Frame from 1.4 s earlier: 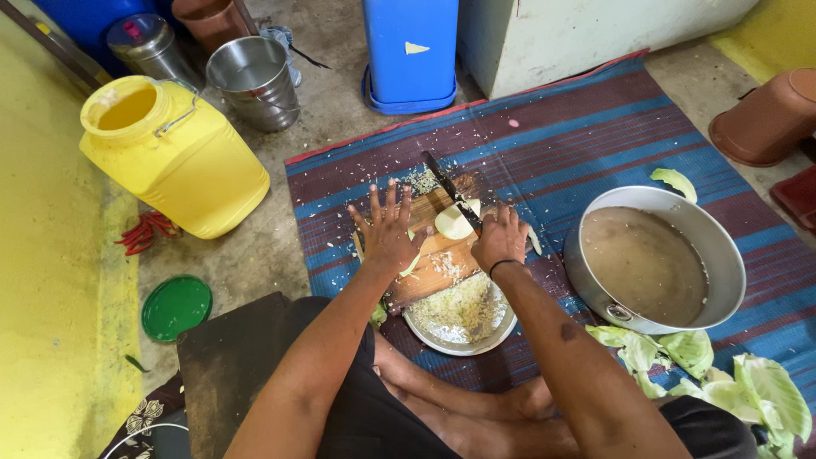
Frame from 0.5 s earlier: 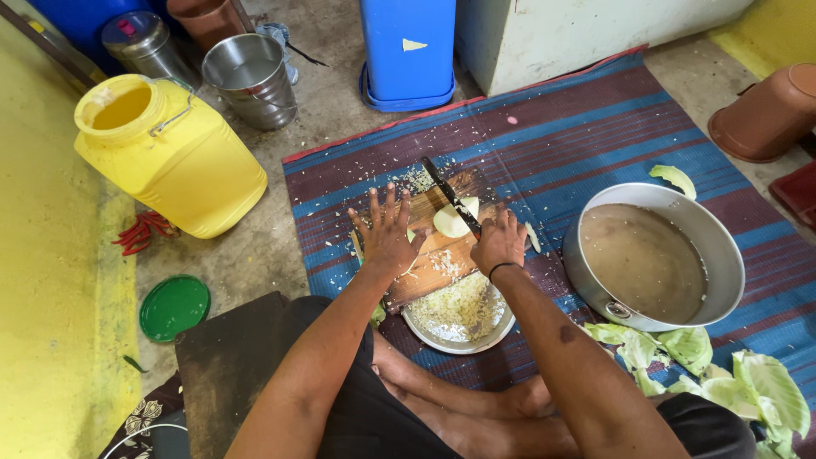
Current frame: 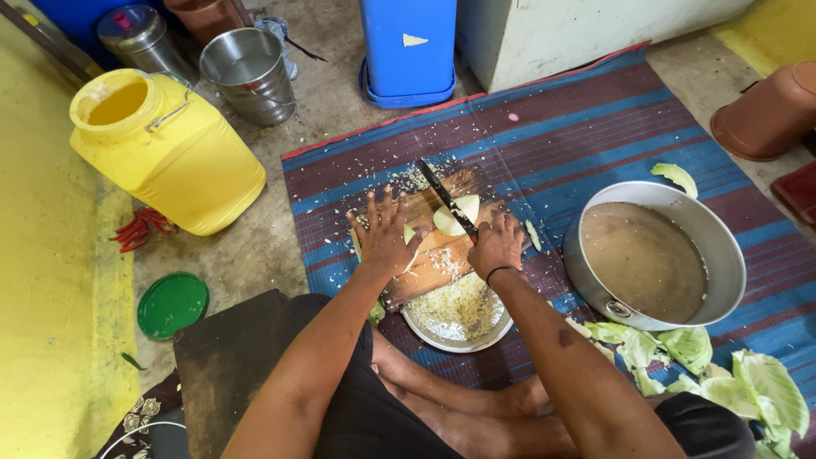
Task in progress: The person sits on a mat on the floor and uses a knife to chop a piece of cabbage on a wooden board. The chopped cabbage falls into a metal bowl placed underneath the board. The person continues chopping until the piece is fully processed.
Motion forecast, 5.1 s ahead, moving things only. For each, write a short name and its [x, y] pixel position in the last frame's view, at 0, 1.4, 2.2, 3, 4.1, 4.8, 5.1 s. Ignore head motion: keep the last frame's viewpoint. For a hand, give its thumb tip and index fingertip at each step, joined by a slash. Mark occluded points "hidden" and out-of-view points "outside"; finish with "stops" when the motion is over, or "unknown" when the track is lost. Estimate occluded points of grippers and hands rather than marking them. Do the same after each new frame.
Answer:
long kitchen knife: [455, 210] [447, 230] [439, 233] [431, 232] [432, 224] [417, 229] [422, 231]
pale green cabbage chunk: [407, 244] [410, 239] [425, 240] [421, 244] stops
left hand: [423, 232]/[402, 197] [414, 257]/[410, 223] [419, 250]/[432, 228] [411, 246]/[422, 233] [411, 249]/[419, 237] stops
right hand: [477, 248]/[483, 234] [457, 263]/[465, 263] [457, 275]/[467, 276] [454, 271]/[463, 272] [460, 262]/[466, 267] [435, 276]/[443, 275] [443, 271]/[453, 274]

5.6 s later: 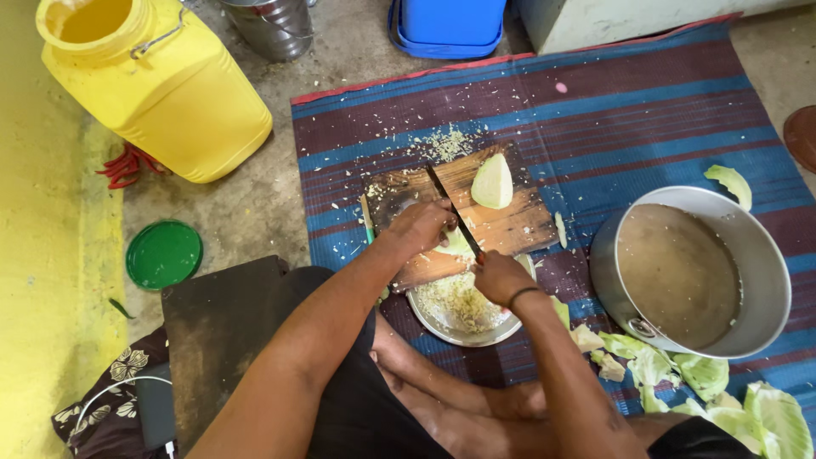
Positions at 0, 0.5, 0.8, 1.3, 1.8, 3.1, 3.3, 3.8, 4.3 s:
long kitchen knife: [459, 219] [457, 219] [447, 217] [445, 216] [447, 219] [451, 218] [440, 216] [453, 225] [452, 225]
right hand: [476, 269]/[485, 273] [476, 267]/[485, 269] [456, 273]/[468, 271] [457, 270]/[466, 267] [460, 277]/[468, 271] [474, 271]/[486, 269] [448, 274]/[458, 269] [476, 282]/[488, 285] [475, 283]/[485, 288]

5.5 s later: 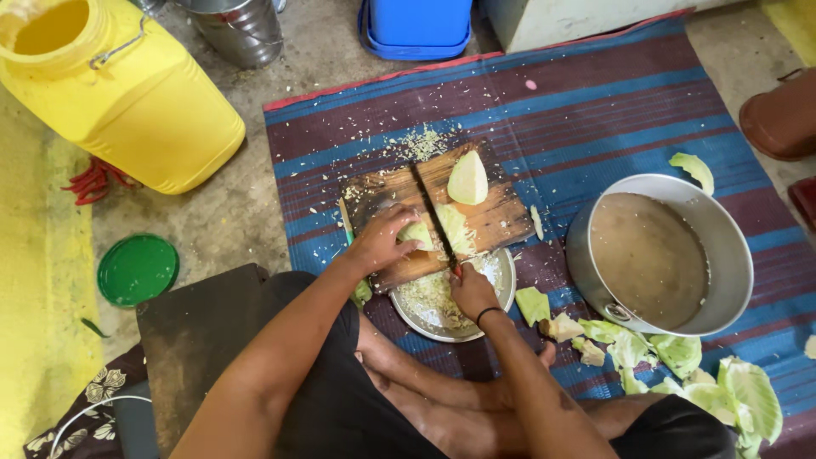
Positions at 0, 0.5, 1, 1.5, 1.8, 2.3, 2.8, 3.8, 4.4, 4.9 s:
right hand: [450, 275]/[461, 274] [453, 279]/[468, 279] [459, 290]/[472, 290] [459, 291]/[473, 291] [452, 281]/[463, 281] [450, 282]/[463, 280] [443, 272]/[455, 273] [438, 267]/[448, 267] [444, 280]/[458, 275] [440, 276]/[451, 274]

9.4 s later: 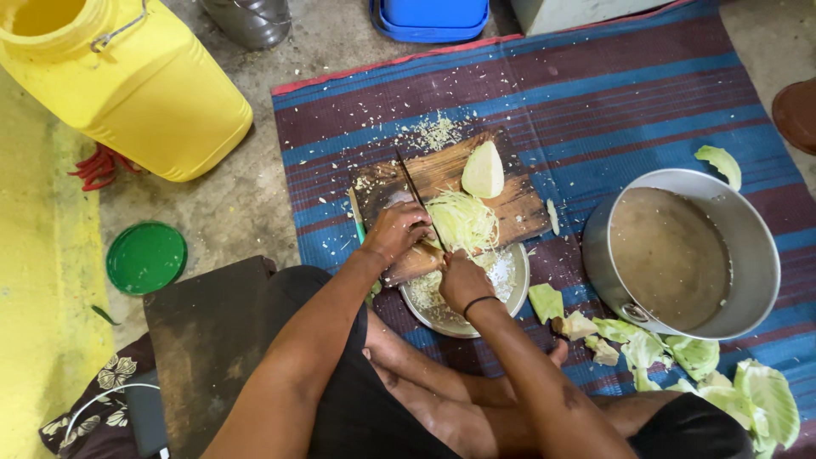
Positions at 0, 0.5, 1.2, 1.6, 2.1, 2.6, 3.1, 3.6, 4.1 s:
right hand: [446, 261]/[458, 265] [442, 268]/[455, 265] [450, 263]/[458, 261] [453, 272]/[464, 267] [453, 271]/[462, 270] [454, 275]/[468, 269] [450, 276]/[461, 270] [454, 263]/[467, 259] [450, 279]/[461, 276]

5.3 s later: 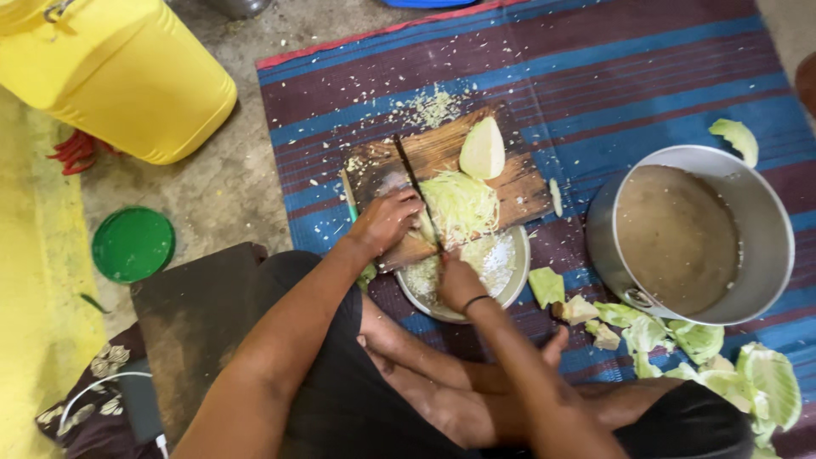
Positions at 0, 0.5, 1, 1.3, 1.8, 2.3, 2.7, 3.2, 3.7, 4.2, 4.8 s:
right hand: [440, 272]/[446, 263] [435, 265]/[446, 255] [464, 263]/[475, 255] [453, 267]/[464, 261] [447, 265]/[457, 263] [452, 273]/[464, 266] [454, 277]/[468, 272] [446, 267]/[455, 263] [451, 272]/[456, 266] [444, 269]/[452, 264] [444, 281]/[454, 270]

